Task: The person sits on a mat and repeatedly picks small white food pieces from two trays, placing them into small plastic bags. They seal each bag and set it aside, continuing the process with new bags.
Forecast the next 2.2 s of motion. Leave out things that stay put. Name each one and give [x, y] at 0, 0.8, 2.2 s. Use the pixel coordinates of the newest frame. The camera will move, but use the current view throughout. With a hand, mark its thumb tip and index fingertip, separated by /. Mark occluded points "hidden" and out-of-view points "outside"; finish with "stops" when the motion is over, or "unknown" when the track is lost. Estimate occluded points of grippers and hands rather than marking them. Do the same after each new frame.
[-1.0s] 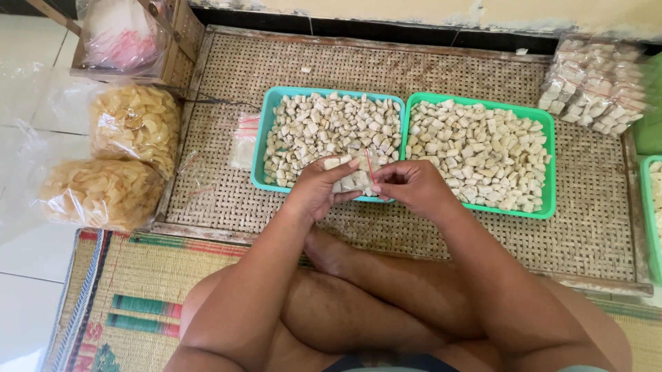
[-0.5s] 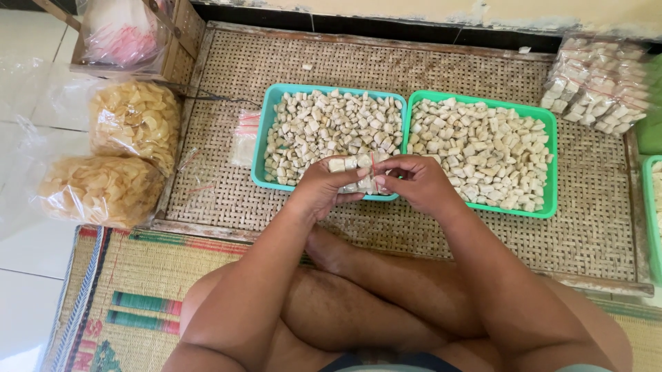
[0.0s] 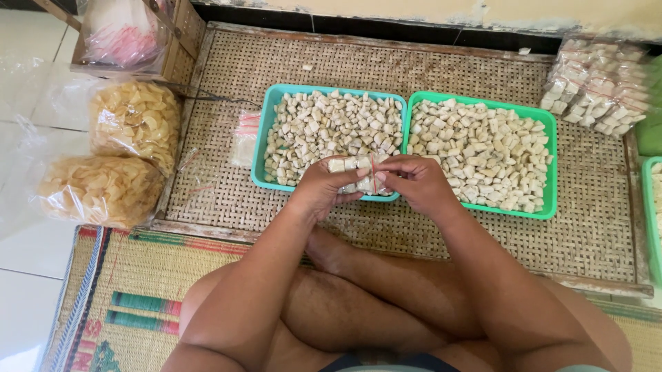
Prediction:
small zip bag of white food pieces: [357, 174] [361, 176] [332, 157]
left hand: [368, 171]/[360, 164] [375, 177]/[366, 170] [345, 154]/[337, 149]

